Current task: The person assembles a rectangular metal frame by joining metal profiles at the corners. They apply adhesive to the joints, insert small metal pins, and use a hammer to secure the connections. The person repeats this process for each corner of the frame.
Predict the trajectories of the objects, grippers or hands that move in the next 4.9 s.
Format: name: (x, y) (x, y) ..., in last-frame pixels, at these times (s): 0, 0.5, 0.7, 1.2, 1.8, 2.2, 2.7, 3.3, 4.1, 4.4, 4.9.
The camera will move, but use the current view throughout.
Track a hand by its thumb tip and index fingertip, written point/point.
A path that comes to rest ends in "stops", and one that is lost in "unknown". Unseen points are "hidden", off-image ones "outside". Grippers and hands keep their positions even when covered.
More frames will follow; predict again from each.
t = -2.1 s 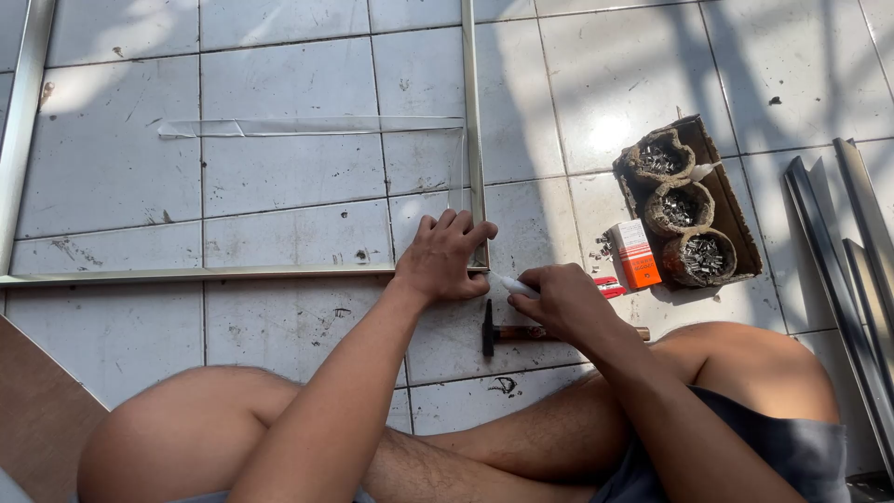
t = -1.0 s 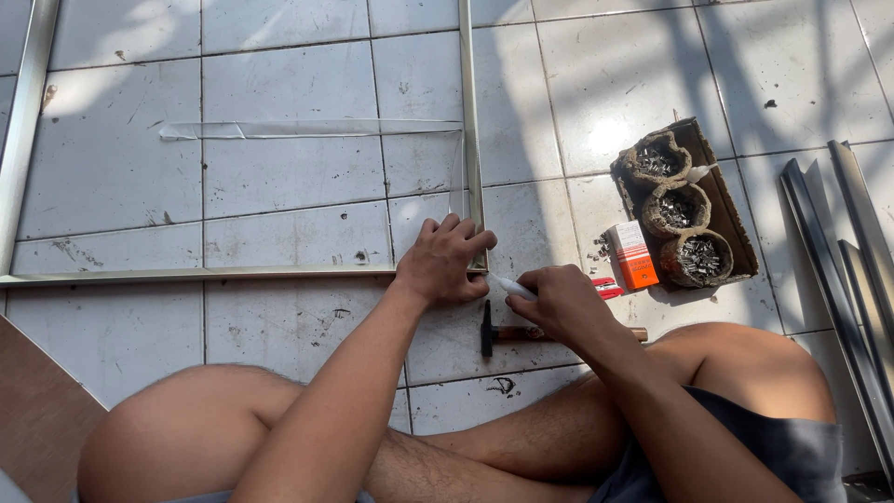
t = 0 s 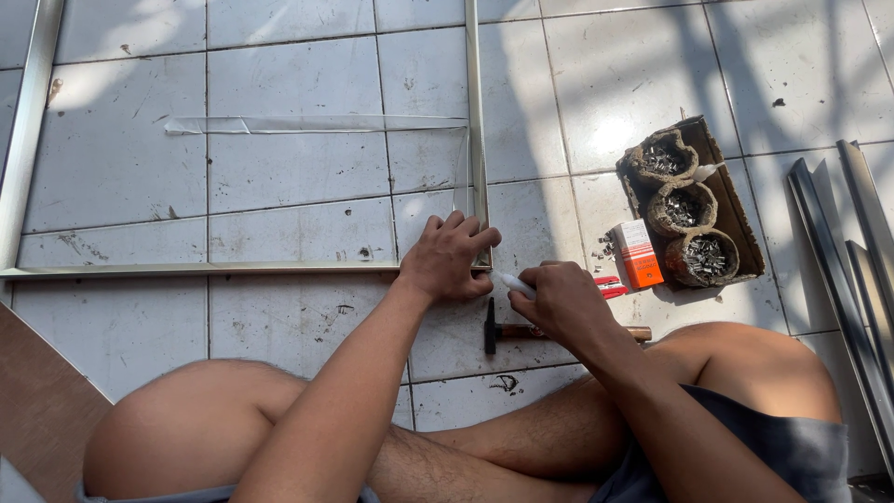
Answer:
small white glue bottle: (518, 285) (517, 284) (518, 284) (517, 283) (538, 269) (560, 211) stops
left hand: (482, 277)/(490, 246) (483, 277)/(491, 245) (482, 277)/(490, 245) (482, 277)/(491, 244) (481, 278)/(489, 246) (482, 278)/(490, 247) (482, 277)/(487, 251) (481, 274)/(479, 250) (490, 274)/(445, 265) (490, 274)/(446, 267) (499, 277)/(455, 268)
right hand: (514, 292)/(517, 285) (512, 292)/(518, 289) (512, 293)/(518, 288) (512, 293)/(517, 290) (534, 282)/(535, 271) (553, 215)/(559, 200) (506, 217)/(514, 227) (471, 209)/(487, 223) (470, 212)/(489, 229) (471, 213)/(488, 231) (478, 216)/(495, 240)

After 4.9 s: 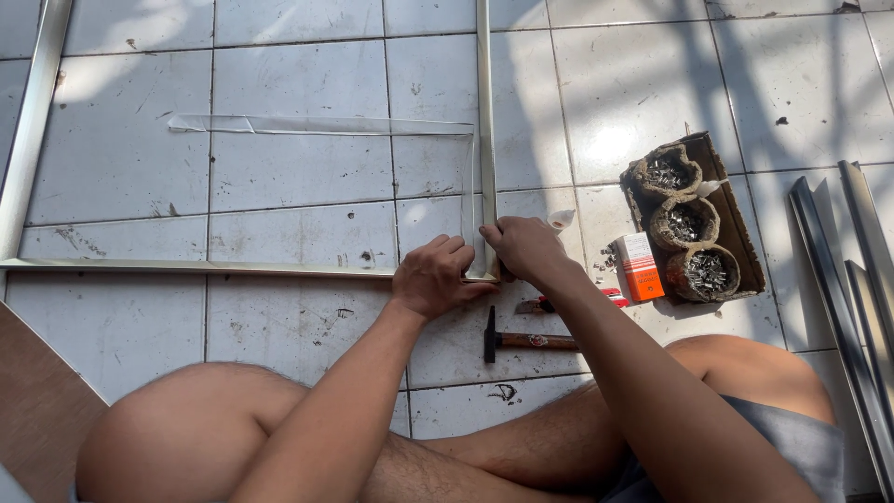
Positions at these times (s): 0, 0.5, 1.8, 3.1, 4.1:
red utility knife: (545, 305) (545, 305) (545, 305) (544, 309) (492, 325)
left hand: (502, 284)/(458, 274) (502, 288)/(459, 272) (500, 287)/(462, 270) (450, 276)/(463, 268) (464, 270)/(474, 265)
right hand: (482, 223)/(498, 247) (489, 240)/(500, 271) (492, 249)/(509, 286) (555, 325)/(557, 310) (495, 306)/(511, 307)

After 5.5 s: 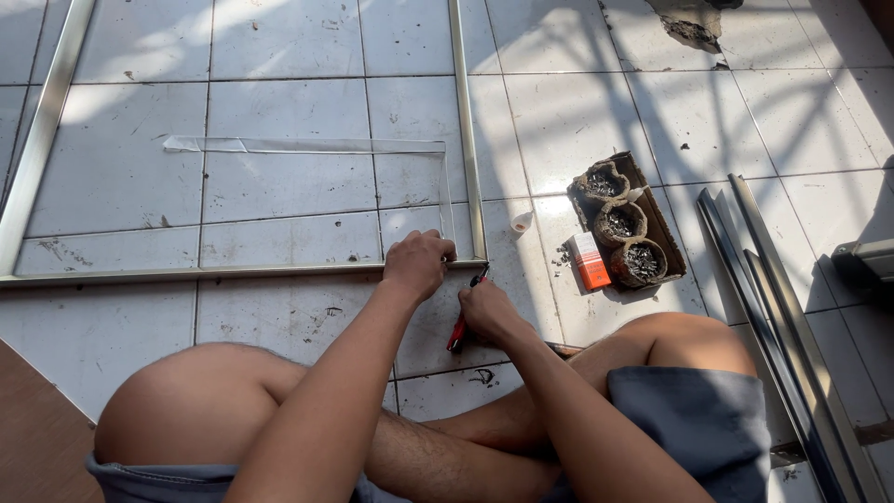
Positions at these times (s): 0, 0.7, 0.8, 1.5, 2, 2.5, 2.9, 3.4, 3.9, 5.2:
rectangular metal frame: (469, 151) (475, 148) (475, 148) (474, 140) (465, 149) (483, 133) (486, 126) (513, 96) (557, 43) outside
small white glue bottle: (521, 224) (521, 224) (521, 224) (526, 211) (521, 207) (529, 198) (541, 188) (567, 170) (631, 133) outside
red utility knife: (462, 321) (560, 295) stops
left hand: (442, 267)/(450, 264) (453, 231)/(443, 227) (443, 216)/(432, 211) (477, 130)/(445, 123) (465, 130)/(447, 122) (477, 119)/(478, 111) (489, 101)/(481, 92) (517, 64)/(505, 53) outside outside
right hand: (464, 306)/(471, 308) (557, 246)/(562, 235) (549, 235)/(559, 214) (533, 208)/(532, 201) (529, 204)/(530, 193) (536, 197)/(537, 183) (546, 187)/(549, 173) (572, 167)/(572, 156) (646, 130)/(643, 119) unknown

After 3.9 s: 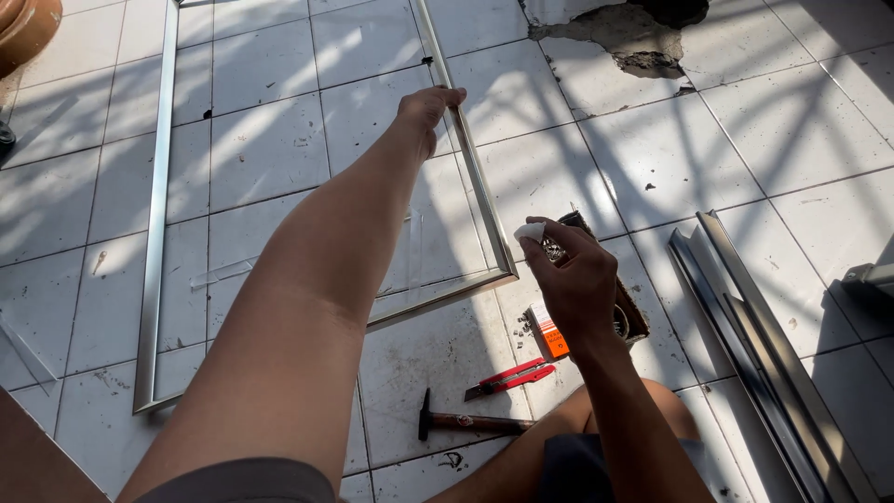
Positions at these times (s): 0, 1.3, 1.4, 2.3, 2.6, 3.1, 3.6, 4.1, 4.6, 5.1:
rectangular metal frame: (467, 147) outside outside outside outside (25, 356) (227, 306) (292, 301) (316, 295) (271, 305)
small white glue bottle: (529, 233) outside outside outside outside (124, 418) (314, 368) (417, 355) (468, 345) (477, 339)
left hand: (466, 94)/(454, 93) outside outside outside outside outside (204, 277)/(198, 256) (273, 281)/(266, 265) (293, 276)/(269, 262) (317, 298)/(298, 267)
right hand: (528, 240)/(525, 229) outside outside outside outside (95, 446)/(114, 432) (300, 383)/(311, 367) (411, 365)/(411, 352) (464, 352)/(465, 335) (472, 349)/(479, 329)

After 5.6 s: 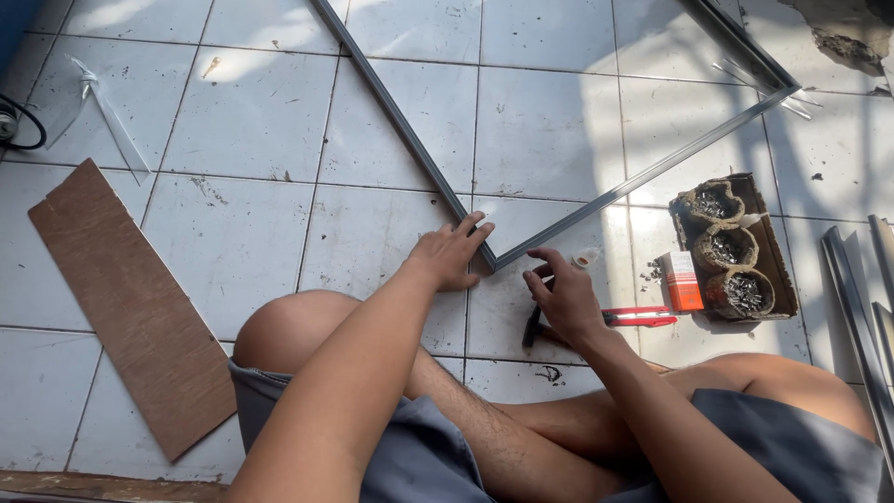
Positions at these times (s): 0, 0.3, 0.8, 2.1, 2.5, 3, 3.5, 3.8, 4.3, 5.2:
small white glue bottle: (583, 260) (583, 260) (583, 260) (554, 249) (521, 275) (516, 278) stops
left hand: (473, 281)/(488, 228) (503, 287)/(478, 251) (505, 276)/(481, 248) stops
right hand: (527, 272)/(530, 252) (514, 258)/(509, 242) (509, 254)/(502, 240) (549, 257)/(552, 254) (516, 282)/(517, 272) (511, 281)/(511, 272) (508, 280)/(511, 270) (506, 279)/(510, 275) (506, 279)/(512, 282) (507, 280)/(513, 288)

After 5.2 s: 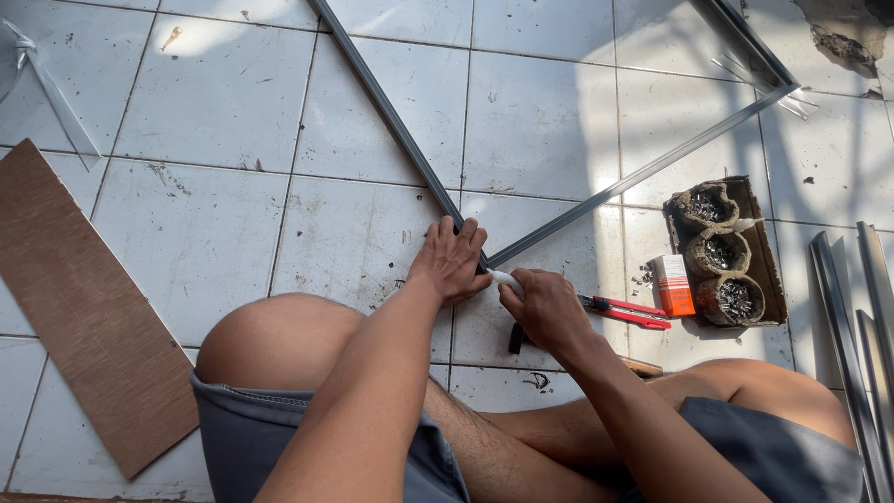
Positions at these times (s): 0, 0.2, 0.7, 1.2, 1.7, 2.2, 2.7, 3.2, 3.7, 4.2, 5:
small white glue bottle: (508, 282) (508, 282) (515, 281) (594, 257) stops
right hand: (503, 284)/(508, 292) (503, 285)/(508, 294) (508, 284)/(512, 283) (586, 267)/(600, 254) (538, 267)/(545, 259) (502, 242)/(493, 249) (496, 248)/(488, 251) (496, 247)/(489, 248) (498, 247)/(489, 250) (499, 246)/(489, 251) (487, 258)/(488, 248)

